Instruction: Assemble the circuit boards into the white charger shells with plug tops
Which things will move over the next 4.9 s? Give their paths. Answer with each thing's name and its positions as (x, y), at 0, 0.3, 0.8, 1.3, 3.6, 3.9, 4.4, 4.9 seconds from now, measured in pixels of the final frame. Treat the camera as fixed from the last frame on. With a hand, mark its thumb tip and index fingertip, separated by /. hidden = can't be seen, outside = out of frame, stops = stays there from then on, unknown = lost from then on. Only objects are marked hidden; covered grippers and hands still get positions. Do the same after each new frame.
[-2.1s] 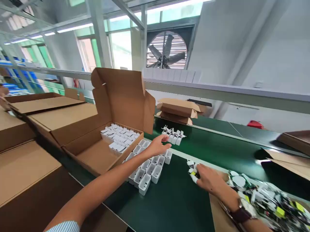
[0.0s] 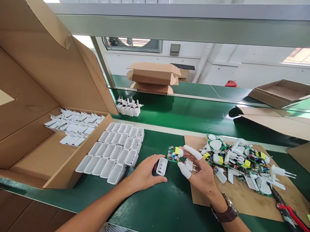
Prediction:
circuit board with white plug top: (175, 154) (169, 160) (166, 162) (166, 162) (159, 161) stops
left hand: (165, 178)/(164, 155) (159, 163)/(161, 148) (157, 162)/(164, 148) (158, 162)/(165, 149) (168, 174)/(155, 144) (159, 162)/(161, 155) stops
right hand: (181, 162)/(183, 146) (176, 169)/(174, 155) (176, 172)/(170, 155) (177, 172)/(170, 154) (174, 172)/(166, 169) (171, 168)/(164, 161) stops

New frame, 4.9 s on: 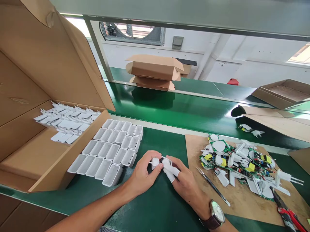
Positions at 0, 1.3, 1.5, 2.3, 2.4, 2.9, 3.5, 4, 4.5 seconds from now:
white charger shell: (159, 164) (166, 168) (166, 168) (167, 163) (167, 162) (163, 165) (165, 168) (162, 163) (178, 142)
circuit board with white plug top: (156, 162) (165, 161) (165, 160) (169, 156) (165, 156) (165, 159) (163, 161) (165, 158) (180, 137)
left hand: (159, 163)/(160, 158) (168, 177)/(161, 155) (168, 177)/(161, 155) (169, 179)/(146, 141) (169, 177)/(147, 141) (164, 172)/(156, 148) (164, 172)/(158, 151) (161, 167)/(156, 145) (180, 149)/(176, 124)
right hand: (171, 169)/(162, 162) (171, 164)/(162, 162) (171, 163)/(161, 162) (174, 167)/(167, 161) (172, 168)/(165, 163) (170, 163)/(167, 160) (167, 164)/(161, 163) (168, 166)/(167, 164) (159, 184)/(162, 183)

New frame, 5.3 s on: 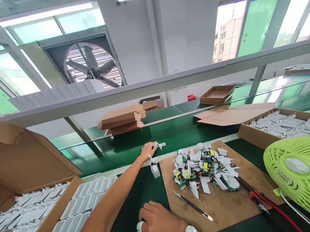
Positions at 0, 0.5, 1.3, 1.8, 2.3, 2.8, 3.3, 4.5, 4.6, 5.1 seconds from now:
white charger shell: (103, 222) (103, 222) (101, 222) (137, 208) (134, 209) stops
circuit board with white plug top: (156, 146) (126, 159) outside (121, 216) (96, 205) (93, 207) (98, 204) (95, 207) (92, 210) (81, 225)
left hand: (158, 145)/(156, 142) (132, 148)/(135, 156) outside (137, 220)/(133, 201) (135, 216)/(125, 191) (131, 215)/(125, 192) (133, 213)/(127, 192) (135, 213)/(129, 192) (135, 215)/(129, 192) (135, 218)/(125, 194)
right hand: outside/(148, 227) (149, 196)/(143, 184) outside/(134, 217) (157, 207)/(145, 194) (144, 204)/(134, 190) (143, 208)/(131, 192) (147, 207)/(132, 192) (146, 206)/(130, 193) (145, 206)/(129, 194) (142, 209)/(128, 197)

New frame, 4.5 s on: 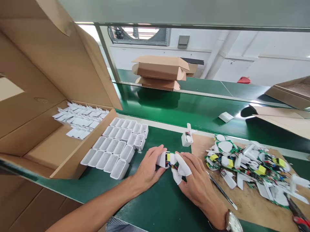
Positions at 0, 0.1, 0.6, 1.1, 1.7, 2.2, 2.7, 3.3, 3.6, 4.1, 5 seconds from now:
white charger shell: (162, 160) (163, 161) (162, 162) (162, 160) (163, 160) (170, 166) (168, 164) (166, 164) (168, 165) (169, 169) (170, 170)
circuit board with white plug top: (170, 160) (170, 160) (169, 163) (171, 161) (172, 160) (167, 165) (165, 161) (162, 162) (163, 161) (168, 162) (168, 163)
left hand: (165, 164)/(166, 147) (165, 166)/(166, 148) (166, 169)/(164, 149) (167, 166)/(164, 148) (168, 165)/(164, 147) (166, 172)/(167, 148) (167, 170)/(159, 142) (163, 164)/(161, 148) (162, 163)/(161, 149) (169, 174)/(165, 153) (170, 175)/(165, 153)
right hand: (182, 168)/(177, 153) (182, 168)/(177, 154) (180, 169)/(177, 156) (185, 170)/(179, 154) (185, 169)/(177, 154) (178, 170)/(173, 161) (177, 171)/(167, 165) (173, 170)/(165, 163) (172, 170)/(168, 161) (175, 165)/(166, 160) (173, 166)/(165, 165)

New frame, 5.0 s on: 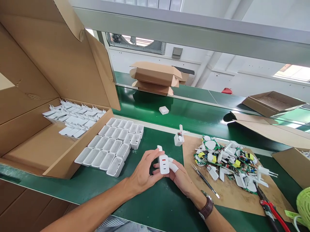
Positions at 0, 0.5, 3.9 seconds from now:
white charger shell: (164, 164) (158, 160) (173, 139)
circuit board with white plug top: (162, 158) (164, 156) (175, 135)
left hand: (163, 170)/(160, 149) (158, 163)/(158, 144) (155, 166)/(158, 157)
right hand: (166, 161)/(159, 161) (172, 160)/(165, 155) (169, 170)/(170, 154)

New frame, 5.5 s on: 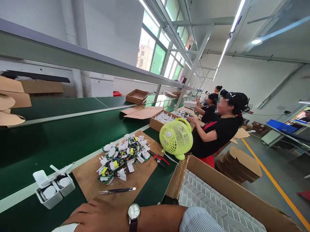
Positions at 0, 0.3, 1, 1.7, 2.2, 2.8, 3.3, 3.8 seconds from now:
right hand: outside outside/(58, 219) outside outside outside unknown

